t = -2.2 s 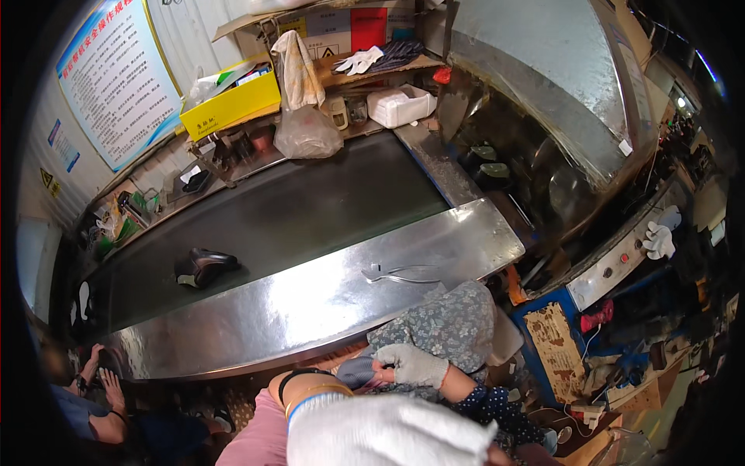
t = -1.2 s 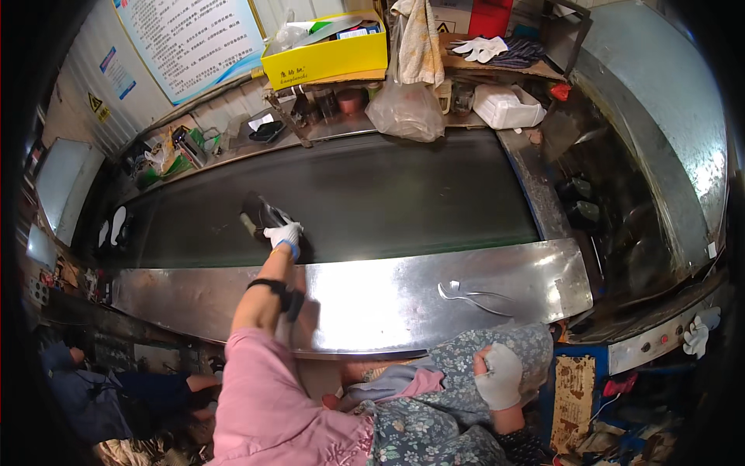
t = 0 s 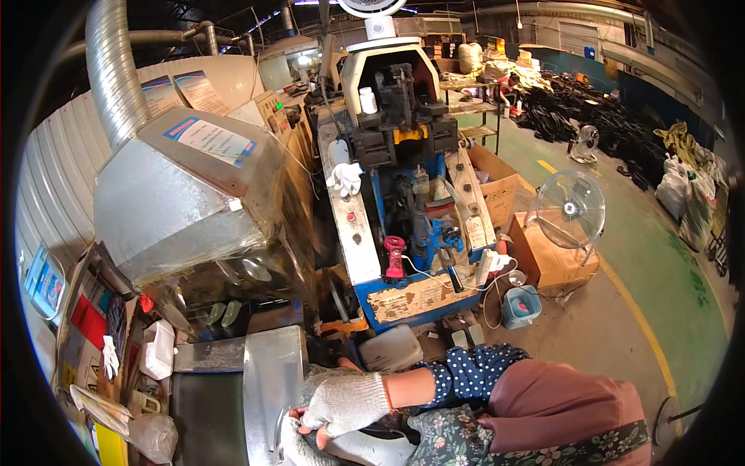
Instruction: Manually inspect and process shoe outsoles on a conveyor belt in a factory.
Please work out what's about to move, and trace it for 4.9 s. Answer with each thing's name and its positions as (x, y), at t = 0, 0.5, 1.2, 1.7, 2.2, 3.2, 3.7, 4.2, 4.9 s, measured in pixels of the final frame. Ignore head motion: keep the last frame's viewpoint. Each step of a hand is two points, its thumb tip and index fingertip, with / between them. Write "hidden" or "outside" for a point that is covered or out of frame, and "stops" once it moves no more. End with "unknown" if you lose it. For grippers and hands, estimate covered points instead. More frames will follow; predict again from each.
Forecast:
black shoe with white insole: (367, 447) (345, 431) (360, 431) (339, 441) (345, 438) (355, 443) (376, 406) (366, 385) (248, 317)
left hand: (288, 419)/(304, 411) (296, 416)/(281, 398) (299, 411)/(294, 396) (308, 442)/(303, 439) (277, 413)/(296, 407) (305, 415)/(296, 399) (377, 426)/(346, 387) (300, 436)/(284, 429) (302, 438)/(286, 430)
right hand: (323, 440)/(305, 425) (341, 397)/(341, 399) (362, 426)/(352, 406) (339, 439)/(332, 408) (349, 431)/(335, 403) (308, 402)/(297, 402) (341, 358)/(330, 376) (396, 362)/(384, 355) (332, 462)/(326, 458)

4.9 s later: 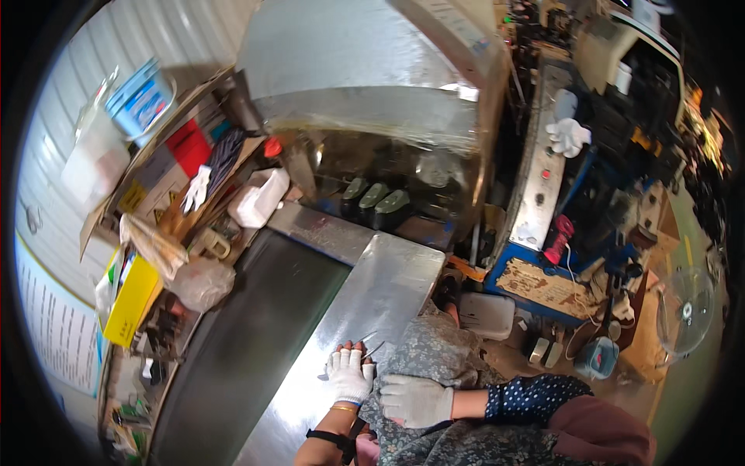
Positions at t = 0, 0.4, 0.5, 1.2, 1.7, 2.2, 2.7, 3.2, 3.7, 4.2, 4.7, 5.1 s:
left hand: (370, 364)/(359, 347) (341, 437)/(337, 423) (345, 450)/(339, 437) outside/(348, 454) outside/(328, 464) outside/(292, 462) (263, 461)/(268, 453) (246, 440)/(252, 434) (338, 339)/(348, 335) (467, 340)/(474, 326) (463, 341)/(464, 336) (457, 340)/(463, 339)
right hand: (391, 416)/(388, 409) (386, 409)/(391, 404) (385, 409)/(390, 403) (385, 411)/(390, 403) (381, 410)/(388, 403) (381, 410)/(385, 402) (384, 412)/(362, 399) (383, 410)/(365, 399) (454, 399)/(455, 381) (533, 409)/(533, 404) unknown

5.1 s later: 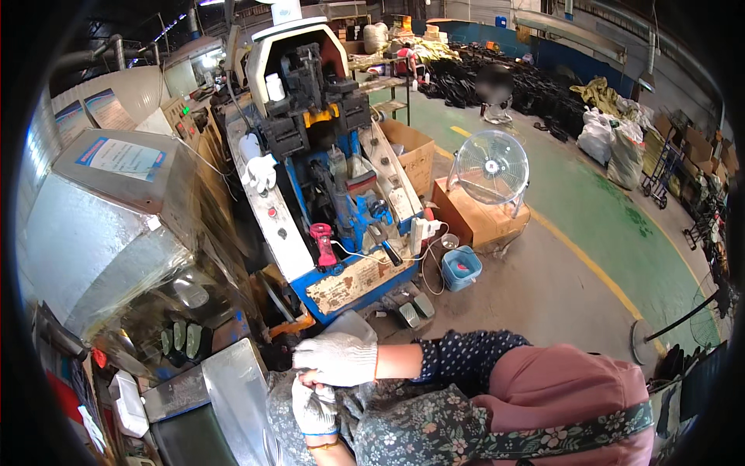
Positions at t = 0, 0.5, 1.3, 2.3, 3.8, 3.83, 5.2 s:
left hand: (299, 384)/(303, 380) (311, 381)/(311, 378) (303, 374)/(309, 373) (300, 372)/(307, 368) (308, 372)/(319, 370) (308, 371)/(318, 370) (298, 393)/(317, 371)
right hand: (300, 387)/(310, 378) (320, 376)/(326, 372) outside (316, 377)/(317, 372) outside outside (305, 422)/(303, 409)

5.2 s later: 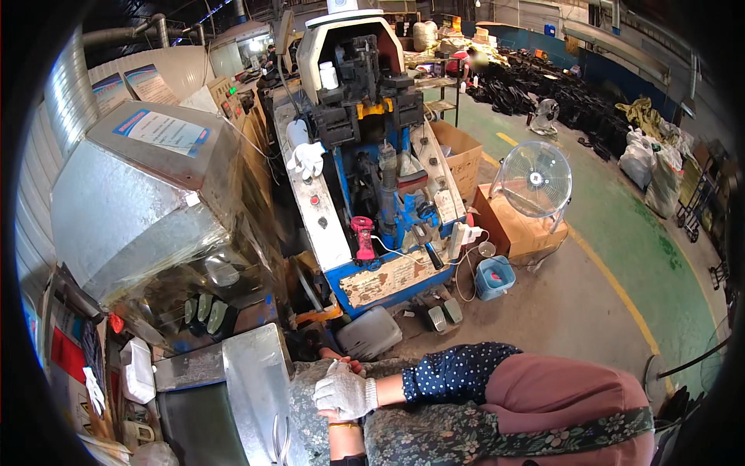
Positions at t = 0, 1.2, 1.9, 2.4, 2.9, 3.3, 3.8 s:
black shoe with white insole: hidden hidden hidden outside outside outside (349, 437)
left hand: (320, 381)/(343, 362) (325, 375)/(344, 357) outside unknown
right hand: (322, 411)/(323, 398) (333, 398)/(332, 386) (360, 453)/(346, 453) outside outside/(348, 464) (261, 456)/(232, 433) (319, 432)/(304, 427)

